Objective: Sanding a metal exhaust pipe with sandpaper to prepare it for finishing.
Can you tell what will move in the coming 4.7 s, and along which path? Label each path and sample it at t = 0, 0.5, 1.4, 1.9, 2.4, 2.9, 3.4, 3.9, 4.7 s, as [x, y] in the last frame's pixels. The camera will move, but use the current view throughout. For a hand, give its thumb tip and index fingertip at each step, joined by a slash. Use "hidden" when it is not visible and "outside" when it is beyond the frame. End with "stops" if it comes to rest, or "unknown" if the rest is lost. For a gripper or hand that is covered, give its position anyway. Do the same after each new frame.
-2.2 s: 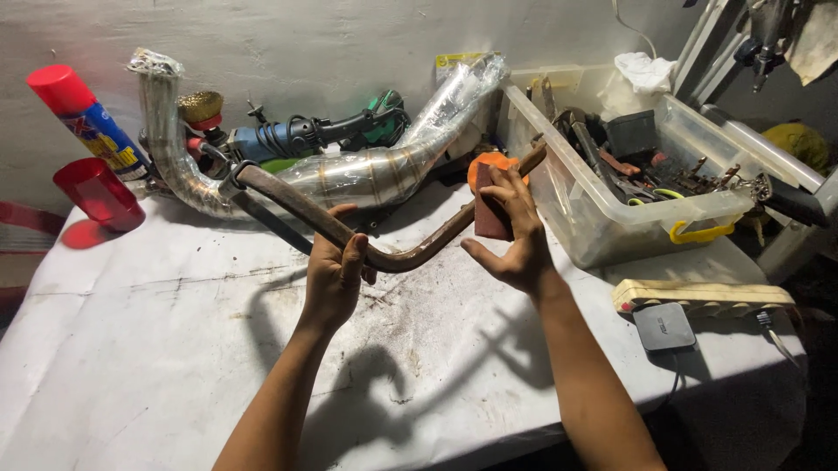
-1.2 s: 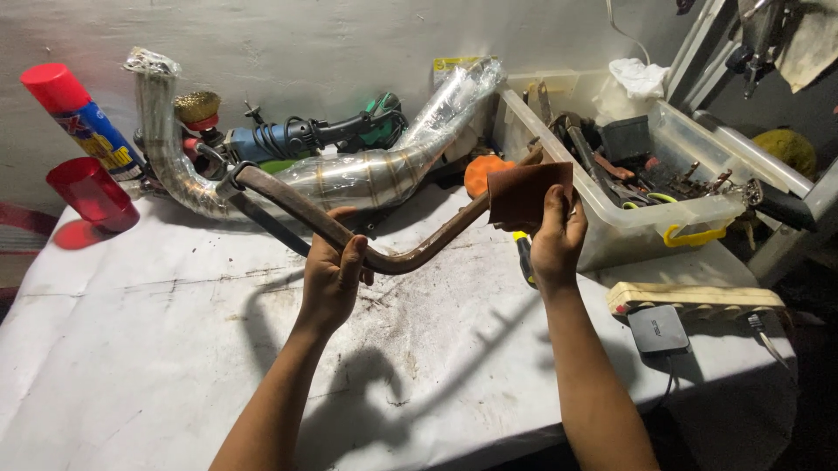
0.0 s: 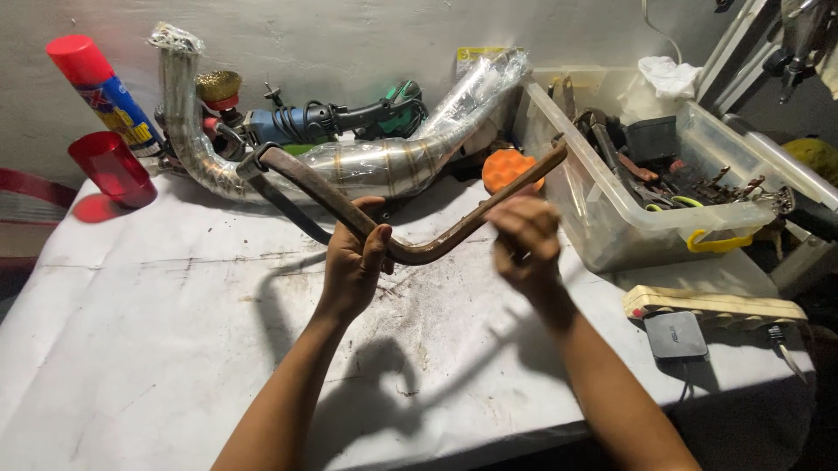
reddish-brown sandpaper: [519, 212] [506, 221] [534, 202] [518, 205] [515, 207] [518, 204] [514, 207] [530, 193] [489, 214]
left hand: [385, 225]/[382, 203] [382, 222]/[386, 204] [379, 223]/[395, 213] [381, 226]/[394, 218] [377, 223]/[396, 220] stops
right hand: [500, 239]/[489, 218] [492, 233]/[476, 219] [517, 221]/[504, 200] [504, 231]/[483, 216] [501, 227]/[485, 212] [507, 222]/[486, 211] [497, 230]/[485, 207] [506, 217]/[501, 185] [450, 299]/[457, 214]

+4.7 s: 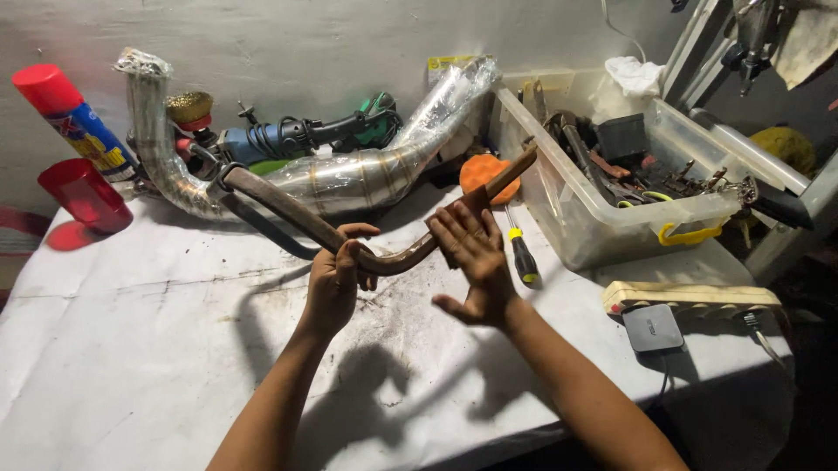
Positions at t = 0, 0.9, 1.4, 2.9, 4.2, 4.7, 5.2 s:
reddish-brown sandpaper: [461, 222] [470, 213] [549, 190] [512, 210] [499, 217] [511, 205] [485, 222]
right hand: [427, 308]/[430, 223] [430, 281]/[439, 215] [553, 197]/[564, 183] [505, 226]/[488, 203] [487, 235]/[470, 219] [502, 217]/[487, 200] [467, 242]/[447, 238]

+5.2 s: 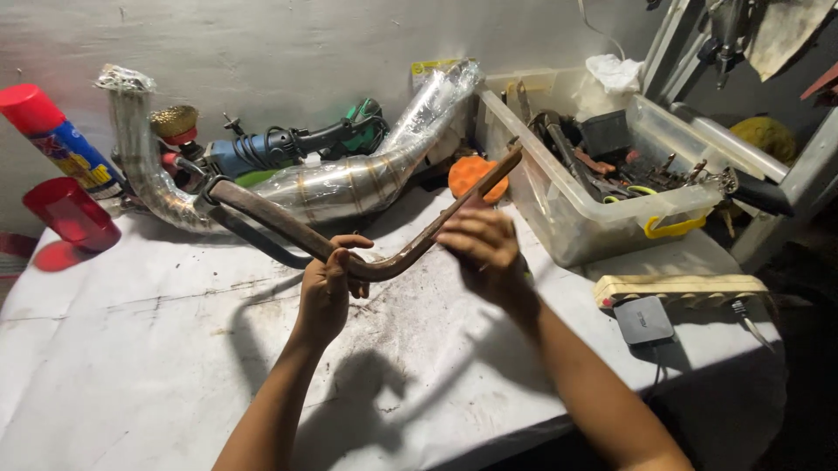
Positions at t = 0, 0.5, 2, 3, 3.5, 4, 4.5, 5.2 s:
reddish-brown sandpaper: [473, 222] [487, 214] [450, 208] [459, 202] [414, 243] [434, 229] [449, 207] [441, 214]
left hand: [340, 248]/[369, 246] [339, 248]/[371, 248] [341, 248]/[355, 227] [340, 249]/[345, 220] [340, 248]/[345, 221] [344, 249]/[347, 221] [351, 252]/[339, 222] [351, 247]/[339, 218]
right hand: [456, 243]/[435, 241] [483, 231]/[462, 212] [411, 277]/[422, 202] [422, 270]/[437, 198] [396, 281]/[380, 254] [396, 313]/[408, 225] [414, 273]/[423, 204] [403, 276]/[409, 230]

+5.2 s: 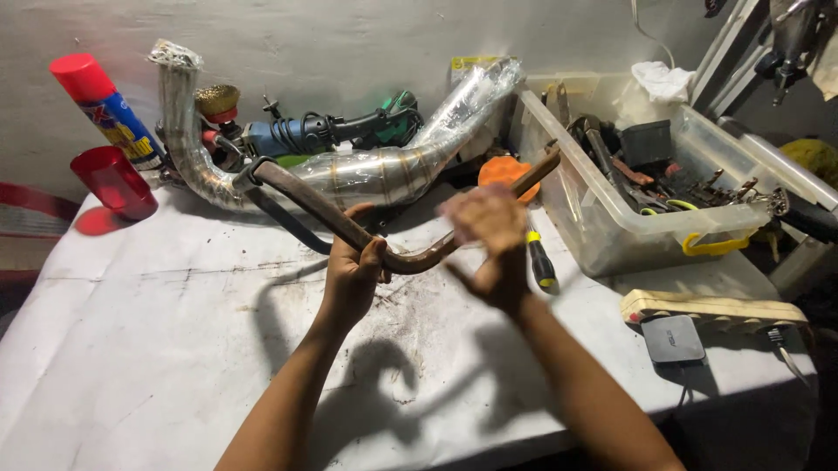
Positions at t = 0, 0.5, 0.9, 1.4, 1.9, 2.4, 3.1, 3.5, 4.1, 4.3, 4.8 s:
reddish-brown sandpaper: [477, 212] [445, 226] [479, 211] [453, 231] [491, 211] [457, 233] [474, 219] [489, 206] [450, 219] [465, 215] [451, 217]
right hand: [433, 271]/[442, 225] [433, 259]/[416, 240] [457, 222]/[447, 222] [420, 274]/[417, 259] [464, 230]/[462, 223] [429, 283]/[428, 261] [447, 253]/[443, 231] [468, 229]/[464, 209] [416, 288]/[424, 222] [430, 291]/[441, 233] [409, 292]/[430, 217]

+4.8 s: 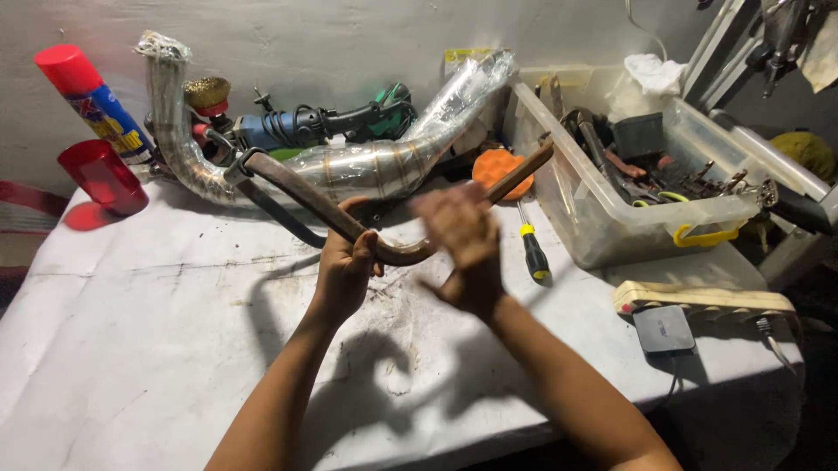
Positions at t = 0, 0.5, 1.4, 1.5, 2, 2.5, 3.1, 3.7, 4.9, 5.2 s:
reddish-brown sandpaper: [445, 209] [452, 220] [468, 198] [444, 218] [481, 196] [447, 218] [454, 219] [450, 215] [460, 206] [452, 209]
right hand: [404, 284]/[424, 210] [430, 253]/[420, 227] [444, 230]/[432, 203] [425, 255]/[412, 229] [461, 215]/[449, 187] [423, 237]/[414, 216] [429, 244]/[419, 218] [434, 239]/[414, 216] stops

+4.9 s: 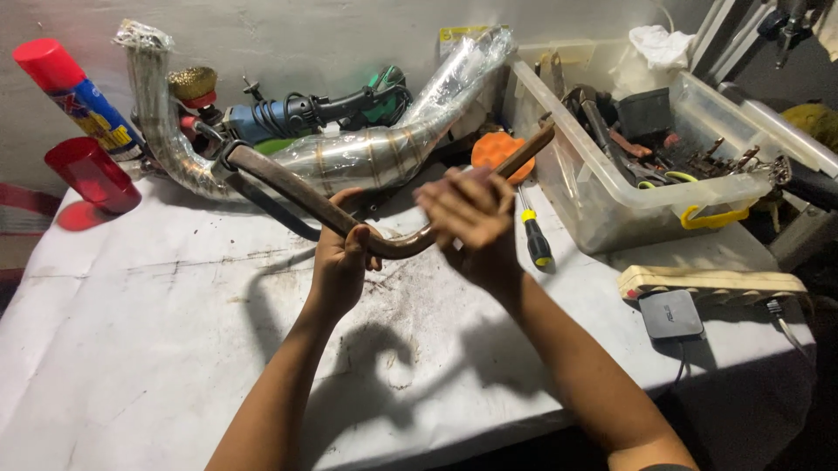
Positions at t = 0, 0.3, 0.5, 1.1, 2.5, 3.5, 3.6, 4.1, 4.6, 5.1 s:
reddish-brown sandpaper: [456, 195] [447, 199] [438, 215] [454, 205] [500, 178] [504, 164] [490, 177] [499, 175] [510, 172] [483, 199]
left hand: [363, 225]/[358, 193] [363, 224]/[359, 193] [364, 225]/[361, 194] [362, 223]/[362, 193] [362, 224]/[363, 195] [363, 220]/[365, 195] [362, 222]/[365, 195] [365, 221]/[367, 194] [365, 222]/[371, 196] [370, 225]/[376, 196]
right hand: [435, 224]/[418, 199] [432, 227]/[414, 203] [411, 263]/[391, 236] [401, 290]/[420, 200] [457, 212]/[467, 179] [482, 171]/[479, 168] [463, 200]/[465, 168] [511, 143]/[507, 143] [486, 173]/[503, 135] [467, 221]/[451, 186]

